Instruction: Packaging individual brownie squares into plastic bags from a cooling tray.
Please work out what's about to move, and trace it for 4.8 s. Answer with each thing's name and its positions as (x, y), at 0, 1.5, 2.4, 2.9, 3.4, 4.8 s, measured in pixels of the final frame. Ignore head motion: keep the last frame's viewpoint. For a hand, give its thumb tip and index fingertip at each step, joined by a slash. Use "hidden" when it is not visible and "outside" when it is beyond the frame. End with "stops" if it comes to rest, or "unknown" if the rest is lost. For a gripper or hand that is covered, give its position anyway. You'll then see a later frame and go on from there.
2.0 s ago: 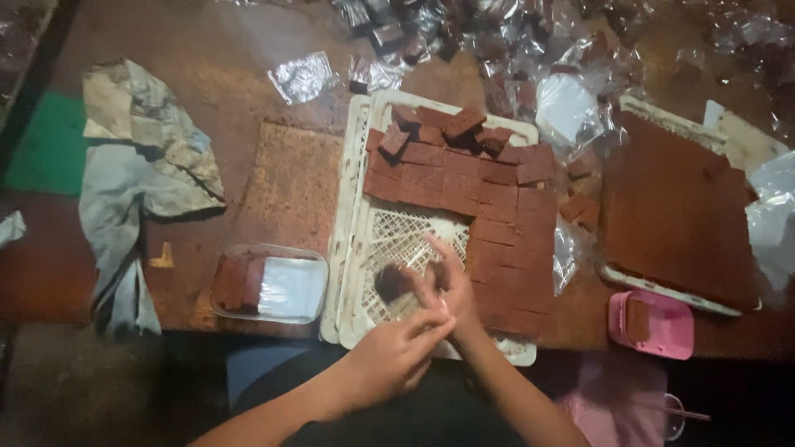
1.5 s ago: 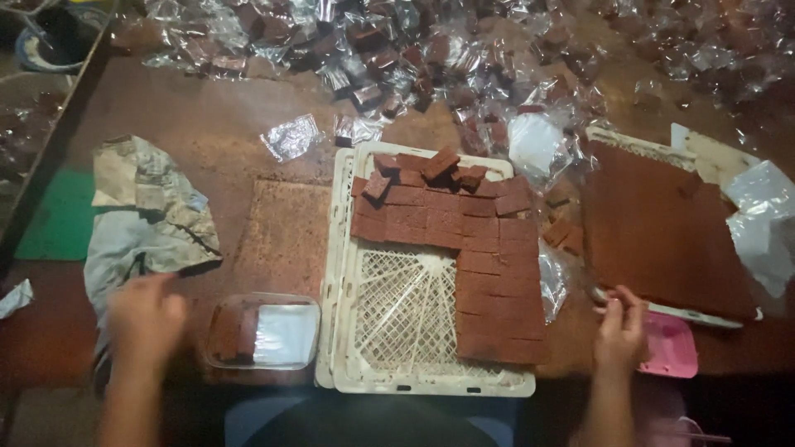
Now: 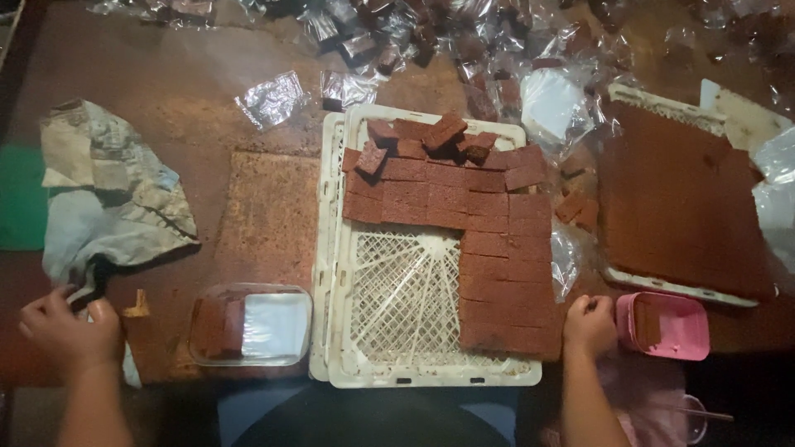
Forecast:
stained grey cloth: (109, 205) (108, 204) (109, 202) (104, 223) stops
brownie square: hidden hidden hidden hidden (530, 243) (360, 260)
right hand: (588, 299)/(592, 303) (588, 300)/(591, 304) (585, 299)/(590, 304) (571, 267)/(572, 265) (530, 240)/(545, 233) (443, 273)/(441, 266)

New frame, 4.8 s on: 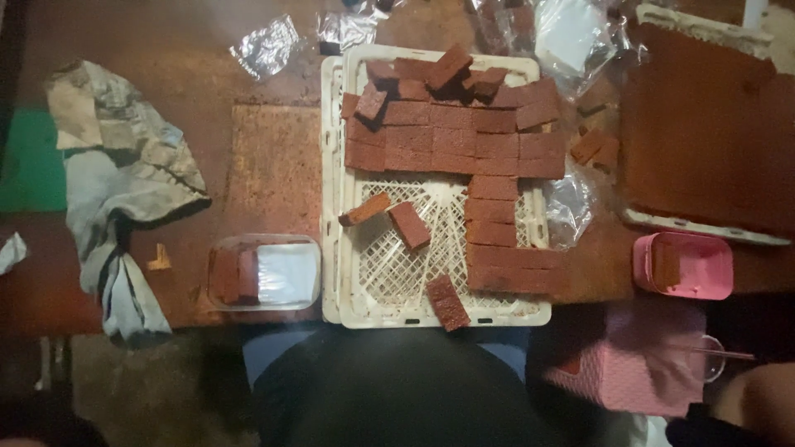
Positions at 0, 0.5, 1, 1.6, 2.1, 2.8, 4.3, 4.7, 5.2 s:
brownie square: (365, 209) (365, 209) (365, 209) (357, 227) (350, 272) hidden hidden hidden hidden
brownie square: (447, 302) (447, 302) (447, 302) (447, 302) (447, 302) (447, 302) (447, 302) (425, 307) (369, 267)
clear plastic bag: hidden hidden hidden hidden hidden hidden hidden (295, 290) (322, 279)
right hand: (452, 223)/(450, 215) (441, 225)/(437, 220) (397, 223)/(388, 217) (366, 235)/(380, 207) (358, 293)/(345, 277) (515, 202)/(522, 171) (520, 214)/(541, 171) (434, 324)/(441, 318) (367, 282)/(357, 275)

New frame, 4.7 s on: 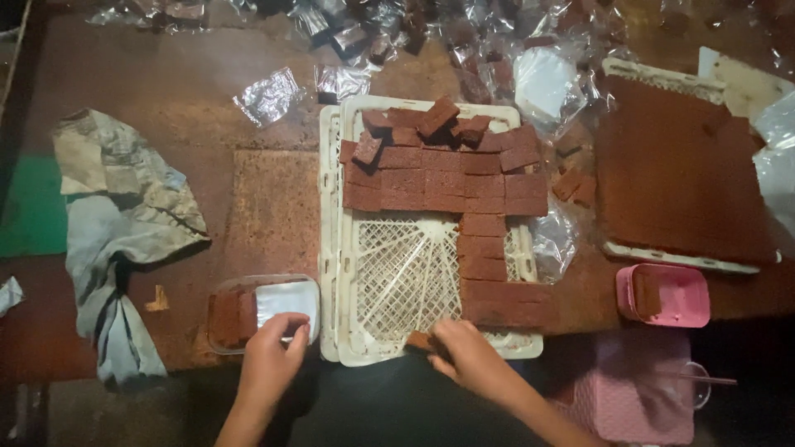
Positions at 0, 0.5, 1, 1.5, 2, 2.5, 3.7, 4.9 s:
brownie square: (422, 341) (370, 304) (379, 311) (373, 290) (391, 289) (392, 295) hidden hidden
brownie square: (527, 292) (527, 292) (527, 292) (527, 292) (527, 292) (527, 292) (538, 270) (357, 315)
brownie square: (527, 314) (527, 314) (527, 314) (527, 314) (527, 314) (527, 314) (525, 298) (424, 303)
clear plastic bag: (293, 325) (320, 314) (350, 303) (383, 289) (399, 296) (400, 302) hidden hidden
left hand: (303, 330)/(308, 323) (351, 314)/(360, 281) (372, 323)/(375, 286) (389, 337)/(401, 298) (416, 355)/(429, 323) (424, 361)/(439, 337) (293, 326)/(299, 322) (345, 328)/(356, 284)
right hand: (431, 358)/(438, 352) (367, 318)/(358, 312) (383, 322)/(373, 303) (395, 308)/(386, 305) (399, 305)/(393, 288) (403, 299)/(409, 276) (541, 285)/(549, 270) (370, 334)/(353, 307)

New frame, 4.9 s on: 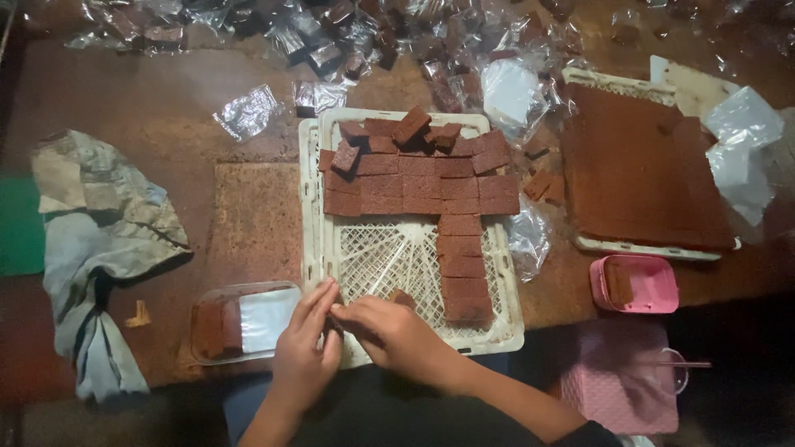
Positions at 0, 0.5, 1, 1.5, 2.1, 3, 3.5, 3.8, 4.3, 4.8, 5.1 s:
brownie square: (338, 315) (385, 317) hidden hidden hidden hidden hidden hidden hidden hidden hidden
brownie square: (401, 299) (393, 312) (387, 322) (354, 301) hidden hidden hidden hidden hidden hidden hidden
brownie square: (460, 225) (460, 225) (460, 225) (460, 225) (460, 225) (364, 283) (354, 308) (363, 272) hidden hidden hidden
brownie square: (461, 246) (461, 246) (461, 246) (461, 246) (461, 246) (461, 246) (461, 246) (461, 246) (453, 247) (420, 253) (427, 244)
left hand: (327, 331)/(336, 287) (381, 360)/(395, 333) (282, 333)/(289, 328) (337, 314)/(350, 280) (289, 343)/(297, 306) (307, 329)/(314, 299) (347, 321)/(348, 283) (395, 338)/(414, 316) (310, 334)/(296, 341) (301, 340)/(319, 312) (280, 341)/(278, 324)
right hand: (351, 333)/(333, 306) (382, 328)/(366, 317) (378, 341)/(390, 292) (355, 314)/(344, 307) (467, 243)/(475, 203) (381, 284)/(378, 261) (352, 308)/(344, 306) (388, 262)/(390, 235) (460, 267)/(470, 236) (430, 243)/(431, 213) (424, 246)/(435, 226)

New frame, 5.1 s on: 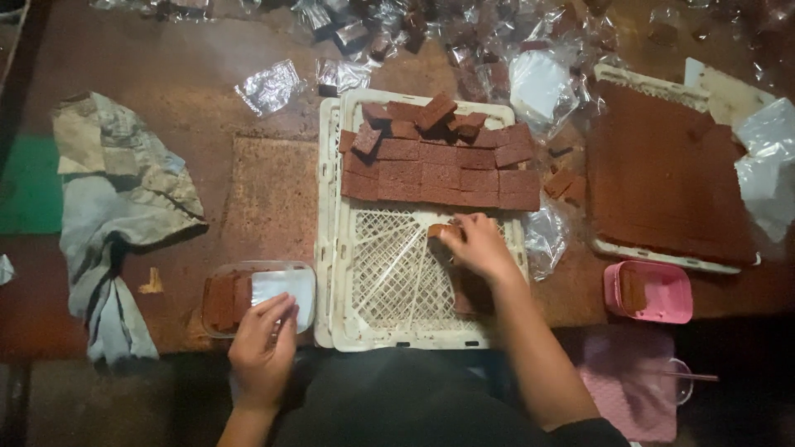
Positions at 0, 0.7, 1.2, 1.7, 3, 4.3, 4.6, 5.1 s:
brownie square: (443, 233) (362, 295) (376, 263) hidden hidden hidden hidden hidden
brownie square: (475, 258) (475, 258) (475, 258) (475, 258) (427, 304) hidden hidden hidden
brownie square: (479, 281) (479, 281) (479, 281) (479, 281) (479, 281) (387, 285) (391, 295) hidden
clear plastic bag: (280, 298) (350, 278) (400, 264) hidden hidden hidden hidden hidden
clear plastic bag: hidden hidden hidden (295, 302) (425, 306) hidden hidden hidden
left hand: (293, 317)/(291, 300) (363, 299)/(371, 265) (408, 332)/(419, 305) (315, 309)/(300, 314) (395, 345)/(422, 322) (369, 296)/(380, 257) (440, 383)/(455, 375) (302, 312)/(297, 312)
right hand: (440, 235)/(452, 216) (375, 318)/(373, 306) (384, 265)/(386, 240) (507, 256)/(519, 235) (440, 300)/(402, 293) (380, 303)/(366, 287) (403, 268)/(402, 229) (476, 326)/(476, 310)

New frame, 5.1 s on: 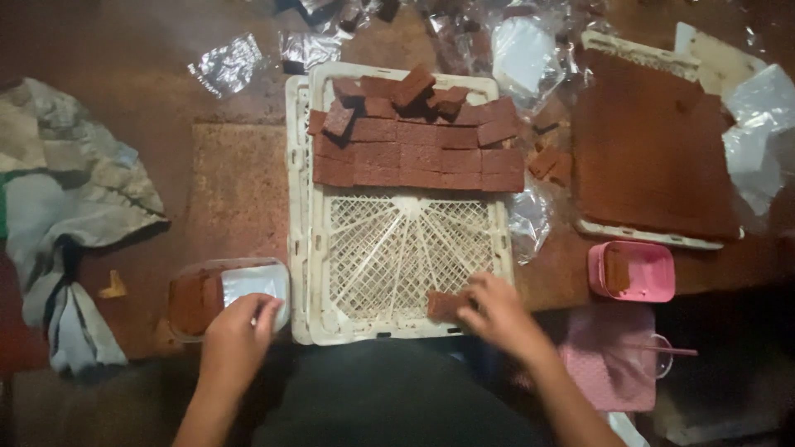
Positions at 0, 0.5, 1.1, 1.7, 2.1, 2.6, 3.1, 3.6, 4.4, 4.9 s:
brownie square: (447, 305) (366, 291) (406, 267) hidden hidden hidden hidden hidden hidden hidden
brownie square: (502, 180) (502, 180) (502, 180) (502, 180) (502, 180) (502, 180) (471, 231) (305, 305) hidden hidden
brownie square: hidden hidden hidden hidden (510, 130) (404, 229) (409, 222) (409, 222) (409, 222) (423, 210)
clear plastic bag: (262, 309) (328, 292) (415, 269) hidden hidden hidden hidden hidden hidden hidden
clear plastic bag: hidden hidden hidden hidden hidden hidden (257, 298) (310, 285) (443, 180) hidden
left hand: (277, 308)/(273, 308) (357, 314)/(374, 259) (403, 319)/(426, 281) (371, 294)/(383, 263) (373, 288)/(381, 262) (283, 293)/(266, 275) (279, 301)/(265, 298) (309, 304)/(320, 252) (324, 317)/(338, 292) (276, 309)/(269, 303)
right hand: (460, 312)/(460, 296) (367, 311)/(378, 311) (408, 263)/(405, 236) (484, 113)/(497, 95) (498, 133)/(520, 127) (414, 237)/(421, 225) (463, 239)/(476, 216) (334, 306)/(343, 307) (467, 210)/(474, 173) (427, 230)/(436, 206)

